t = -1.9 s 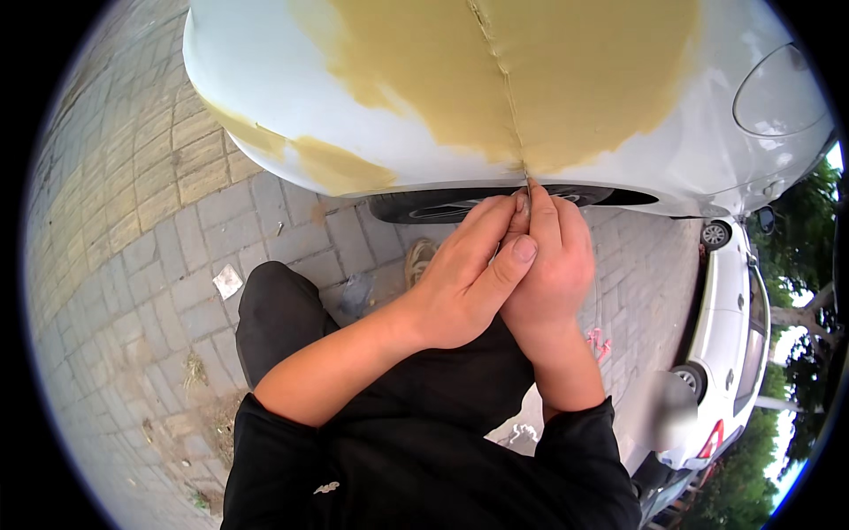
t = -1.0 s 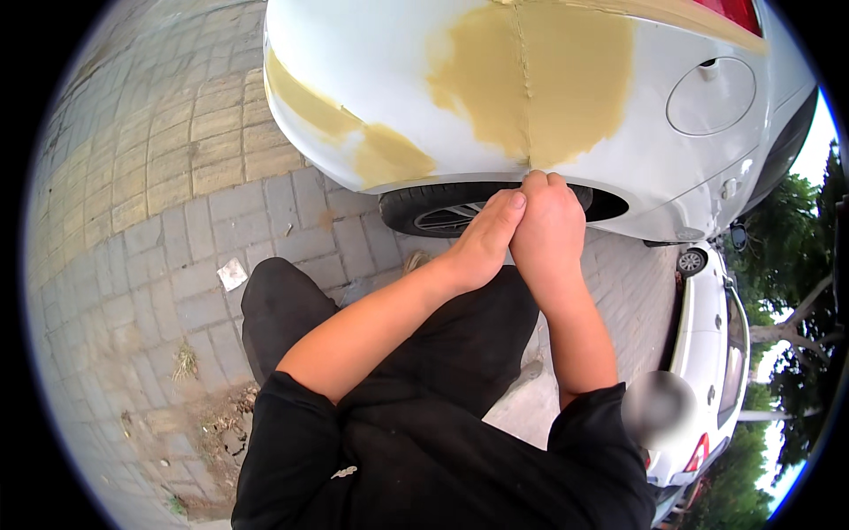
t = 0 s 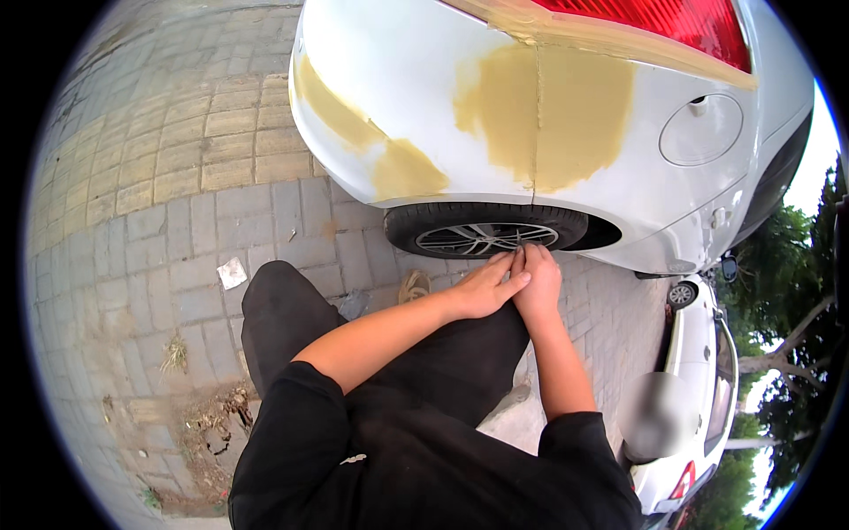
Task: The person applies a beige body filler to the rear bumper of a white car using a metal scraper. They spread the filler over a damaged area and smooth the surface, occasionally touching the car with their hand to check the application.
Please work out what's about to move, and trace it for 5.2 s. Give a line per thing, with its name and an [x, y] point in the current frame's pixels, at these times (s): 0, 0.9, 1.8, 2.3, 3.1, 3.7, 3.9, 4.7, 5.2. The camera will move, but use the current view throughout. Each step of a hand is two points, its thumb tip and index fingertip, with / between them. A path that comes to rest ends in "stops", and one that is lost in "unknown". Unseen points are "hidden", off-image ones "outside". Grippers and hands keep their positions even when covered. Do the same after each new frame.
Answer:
gray metal scraper: [520, 250] [485, 223] [488, 226] [484, 226] [506, 229] [525, 211] [521, 206] [505, 207] [444, 300]
left hand: [528, 275]/[523, 251] [475, 215]/[457, 210] [477, 211]/[460, 219] [462, 215]/[456, 198] [450, 228]/[479, 215] [404, 267]/[424, 253] [413, 271]/[430, 256] [409, 276]/[432, 261] [431, 268]/[425, 262]
right hand: [518, 249]/[522, 255] [507, 218]/[494, 206] [501, 214]/[494, 212] [500, 215]/[498, 214] [513, 222]/[516, 219] [527, 205]/[531, 203] [522, 203]/[527, 201] [500, 206]/[505, 202] [436, 278]/[433, 277]

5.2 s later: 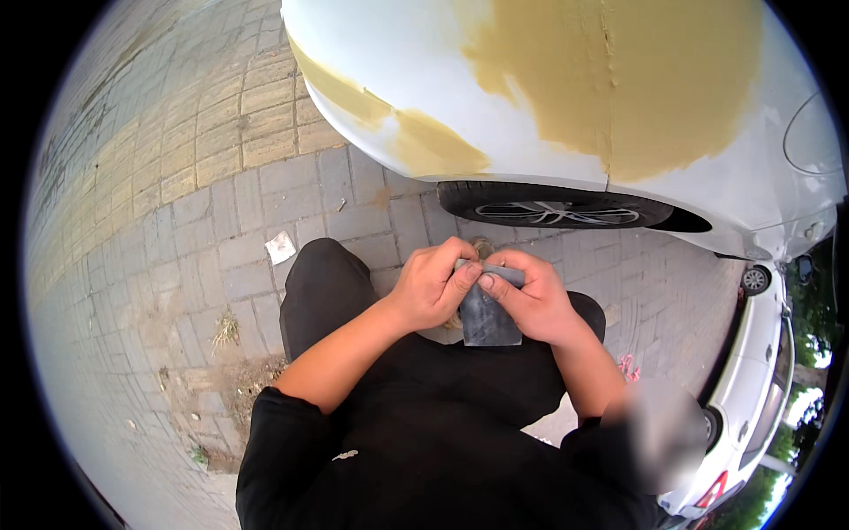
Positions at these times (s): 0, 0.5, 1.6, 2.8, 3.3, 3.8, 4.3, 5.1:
gray metal scraper: [490, 305] [501, 292] [579, 242] [601, 224] [605, 215] [605, 212] [579, 197] [599, 250]
left hand: [476, 266]/[472, 256] [475, 251]/[471, 262] [576, 307]/[566, 196] [610, 264]/[595, 187] [619, 262]/[598, 182] [625, 241]/[598, 179] [595, 198]/[572, 211] [600, 258]/[592, 227]
right hand: [482, 278]/[480, 274] [497, 261]/[495, 261] [558, 249]/[583, 214] [586, 237]/[609, 191] [592, 234]/[612, 189] [591, 224]/[611, 182] [551, 270]/[596, 205] [577, 288]/[607, 246]

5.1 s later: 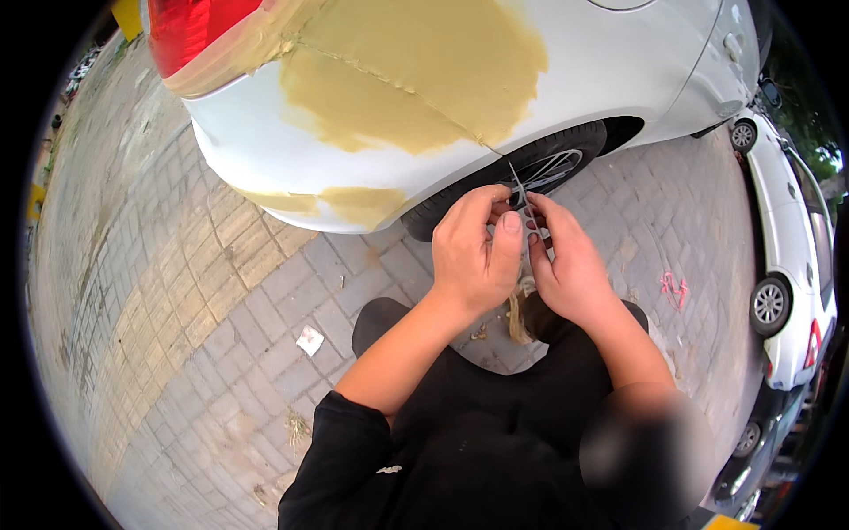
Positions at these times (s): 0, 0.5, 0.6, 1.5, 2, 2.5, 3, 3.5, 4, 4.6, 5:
gray metal scraper: [524, 205] [560, 214] [555, 218] [470, 192] [484, 183] [481, 164] [483, 174] [482, 168] [505, 215] [515, 220] [507, 225]
left hand: [512, 213]/[502, 192] [496, 231]/[483, 180] [509, 245]/[502, 194] [444, 177]/[436, 173] [460, 157]/[461, 155] [471, 150]/[470, 147] [473, 159]/[476, 160] [471, 151]/[473, 154] [504, 185]/[502, 182] [508, 180]/[511, 180] [494, 188]/[493, 184]
right hand: [533, 246]/[537, 197] [543, 231]/[540, 193] [537, 229]/[532, 189] [555, 161]/[545, 146] [531, 142]/[518, 116] [535, 138]/[522, 117] [538, 139]/[526, 114] [532, 135]/[522, 107] [539, 178]/[531, 141] [521, 183]/[508, 161] [533, 148]/[520, 126]

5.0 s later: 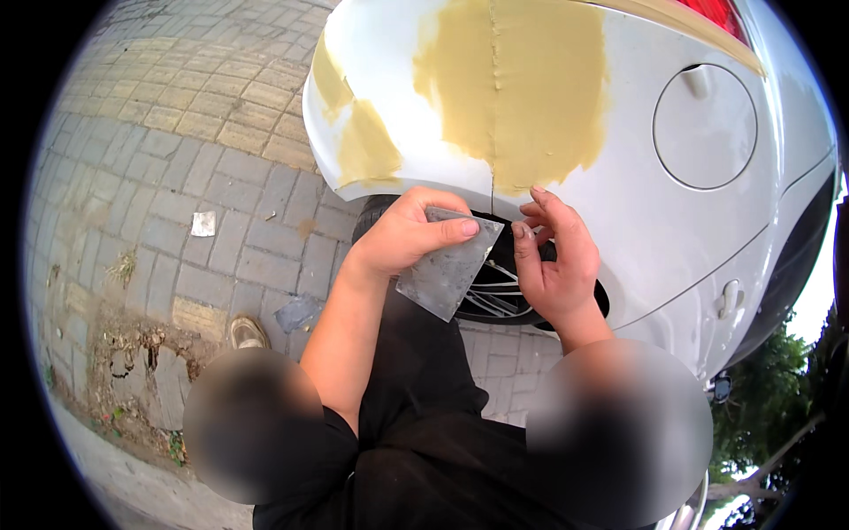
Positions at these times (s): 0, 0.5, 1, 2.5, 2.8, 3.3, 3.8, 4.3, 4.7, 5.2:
gray metal scraper: [450, 262] [397, 239] [392, 240] [478, 188] [482, 185] [487, 179] [489, 170] [486, 165] [477, 170] [483, 199]
left hand: [470, 222]/[470, 225] [394, 193]/[405, 185] [389, 187]/[402, 194] [481, 183]/[471, 193] [485, 187]/[479, 194] [490, 179]/[484, 184] [489, 177]/[484, 186] [488, 169]/[480, 183] [483, 170]/[473, 187] [484, 202]/[476, 208]
right hand: [528, 220]/[537, 190] [478, 246]/[490, 187] [480, 229]/[490, 208] [472, 248]/[476, 233] [483, 242]/[476, 235] [483, 239]/[474, 224] [472, 239]/[469, 226] [480, 229]/[474, 220] [478, 232]/[473, 231] [475, 265]/[467, 250]

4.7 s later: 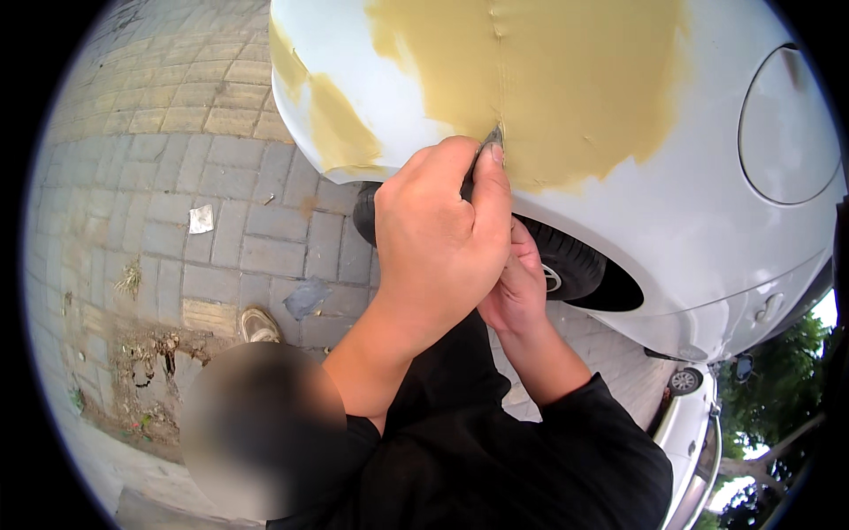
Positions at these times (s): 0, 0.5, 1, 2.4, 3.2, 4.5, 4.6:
gray metal scraper: [483, 159] [494, 193] [499, 186] [472, 202] [419, 198] [437, 150] [437, 150]
left hand: [492, 159]/[479, 183] [495, 198]/[485, 204] [503, 188]/[495, 191] [491, 170]/[469, 189] [472, 127]/[457, 133] [452, 138]/[425, 126] [450, 135]/[425, 125]
right hand: [491, 229]/[484, 228] [489, 262]/[479, 245] [500, 245]/[487, 233] [481, 228]/[438, 209] [441, 218]/[394, 175] [473, 134]/[419, 119] [475, 133]/[420, 116]

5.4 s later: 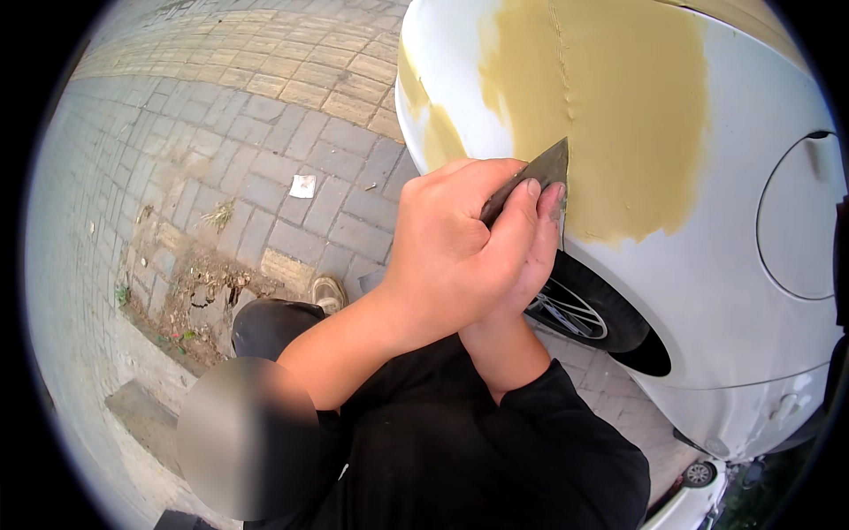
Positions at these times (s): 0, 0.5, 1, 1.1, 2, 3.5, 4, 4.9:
gray metal scraper: [535, 188] [532, 171] [522, 169] [516, 181] [499, 271] [529, 223] [536, 216] [543, 219]
left hand: [528, 192]/[524, 173] [529, 164]/[527, 161] [544, 145]/[534, 139] [529, 166]/[517, 157] [436, 276]/[451, 262] [534, 208]/[536, 200] [545, 211]/[540, 202] [551, 205]/[550, 201]
right hand: [551, 190]/[507, 158] [558, 183]/[510, 138] [554, 173]/[516, 128] [548, 179]/[506, 141] [516, 267]/[485, 264] [698, 325]/[732, 310] [689, 314]/[741, 302] [686, 305]/[737, 294]

